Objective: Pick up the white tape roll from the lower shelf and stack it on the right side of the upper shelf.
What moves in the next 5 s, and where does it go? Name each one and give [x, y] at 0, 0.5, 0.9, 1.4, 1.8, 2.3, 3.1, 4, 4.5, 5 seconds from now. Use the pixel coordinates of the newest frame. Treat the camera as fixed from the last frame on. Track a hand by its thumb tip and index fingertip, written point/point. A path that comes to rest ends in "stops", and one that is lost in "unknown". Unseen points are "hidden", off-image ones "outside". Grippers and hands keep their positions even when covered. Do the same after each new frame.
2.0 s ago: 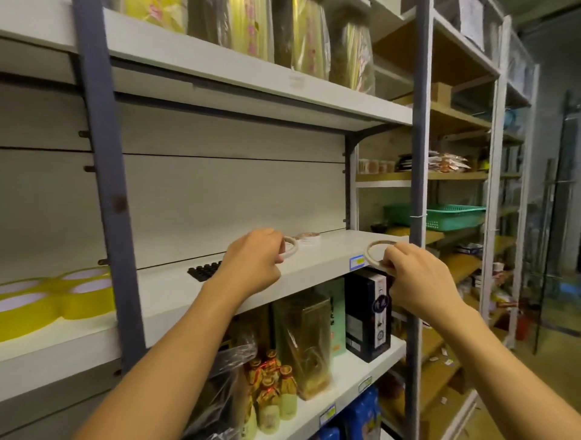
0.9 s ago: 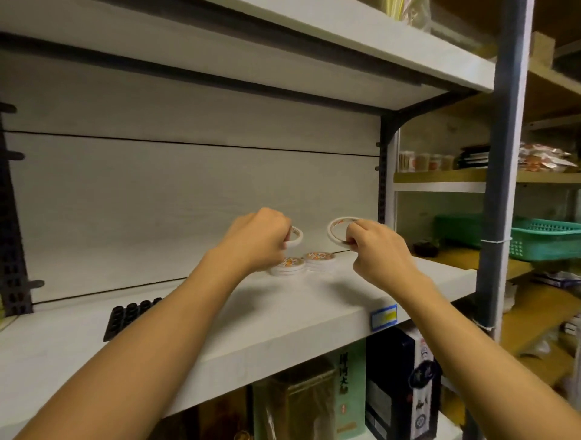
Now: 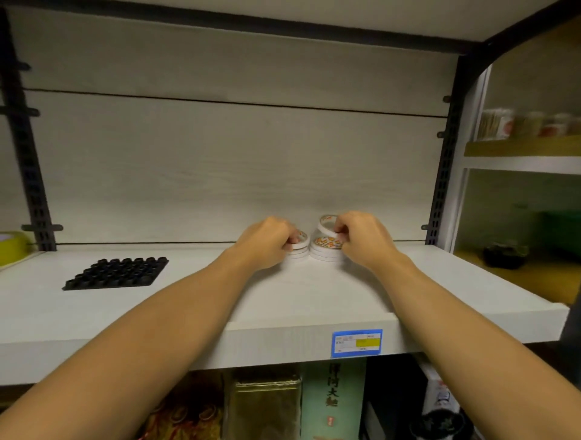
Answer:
white tape roll: [332, 226] [332, 228] [324, 243] [324, 242] [329, 241] stops
left hand: [282, 244]/[291, 243] [279, 245]/[288, 244] [284, 248]/[289, 247] [282, 246]/[287, 242] [249, 237]/[253, 224] outside/[5, 291] unknown
right hand: [349, 236]/[338, 232] [348, 235]/[338, 234] [341, 245]/[331, 245] [337, 243]/[331, 241] [346, 243]/[342, 221] [237, 292]/[235, 239] outside outside outside outside

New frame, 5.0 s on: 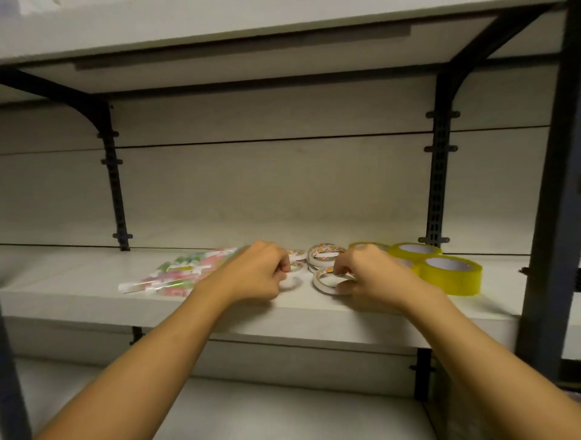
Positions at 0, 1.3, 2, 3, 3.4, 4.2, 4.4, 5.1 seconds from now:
white tape roll: [290, 267] [385, 284] outside outside outside outside outside outside
white tape roll: [331, 279] [510, 282] outside outside outside outside outside outside
left hand: [277, 274]/[285, 274] [371, 293]/[374, 291] outside outside outside outside outside outside
right hand: [337, 287]/[336, 275] [531, 314]/[509, 296] outside outside outside outside outside outside

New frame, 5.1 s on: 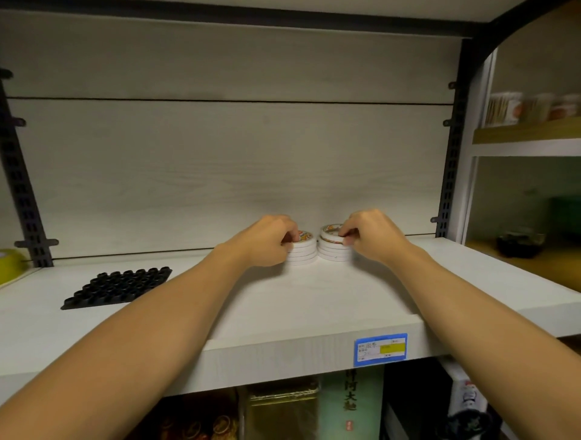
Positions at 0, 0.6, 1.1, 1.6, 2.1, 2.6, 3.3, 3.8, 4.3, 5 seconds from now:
left hand: [287, 243]/[294, 242] [279, 235]/[281, 233] [233, 243]/[234, 245] outside/[6, 306] unknown
right hand: [350, 241]/[339, 236] [347, 243]/[340, 238] [345, 247]/[340, 233] [240, 309]/[231, 257] outside unknown

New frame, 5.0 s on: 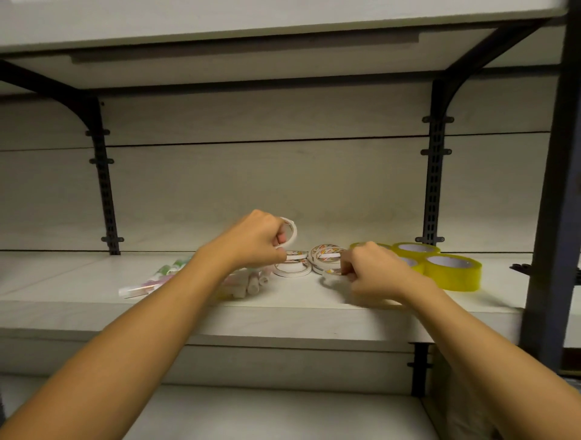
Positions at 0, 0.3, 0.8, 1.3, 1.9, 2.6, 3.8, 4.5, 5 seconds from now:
white tape roll: [285, 232] [288, 243] [355, 267] [508, 285] outside outside outside outside outside
white tape roll: [331, 266] [336, 265] [435, 278] outside outside outside outside outside outside
left hand: [278, 251]/[279, 246] [279, 261]/[283, 255] [341, 289]/[345, 283] [503, 306]/[506, 302] outside outside outside outside outside
right hand: [353, 282]/[351, 279] [364, 272]/[348, 269] [471, 304]/[449, 297] outside unknown

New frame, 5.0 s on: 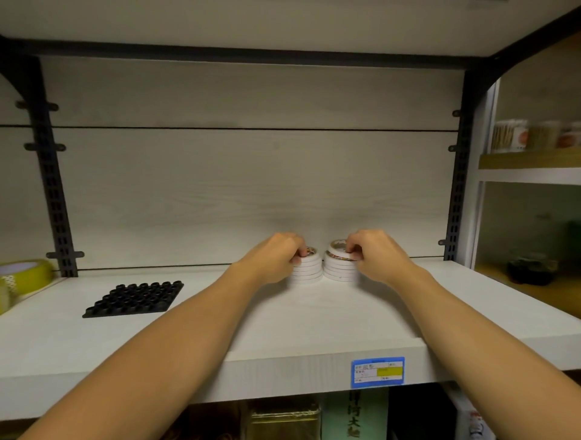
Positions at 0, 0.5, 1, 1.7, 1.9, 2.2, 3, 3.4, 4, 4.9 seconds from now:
left hand: [289, 259]/[299, 257] [280, 254]/[289, 250] [224, 259]/[225, 249] outside outside outside outside outside outside outside
right hand: [360, 255]/[349, 255] [356, 255]/[346, 257] [350, 261]/[345, 240] [164, 321]/[160, 277] [35, 339]/[42, 287] outside outside outside outside outside

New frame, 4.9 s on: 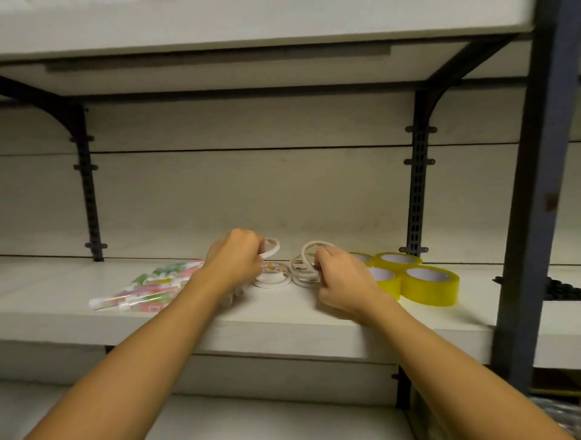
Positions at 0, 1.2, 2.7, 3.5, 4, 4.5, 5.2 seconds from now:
white tape roll: [267, 248] [479, 327] outside outside outside stops
white tape roll: [318, 255] outside outside outside outside outside outside
left hand: [257, 255]/[262, 251] [472, 353]/[468, 346] outside outside outside outside outside
right hand: [326, 283]/[320, 268] outside outside outside outside outside outside

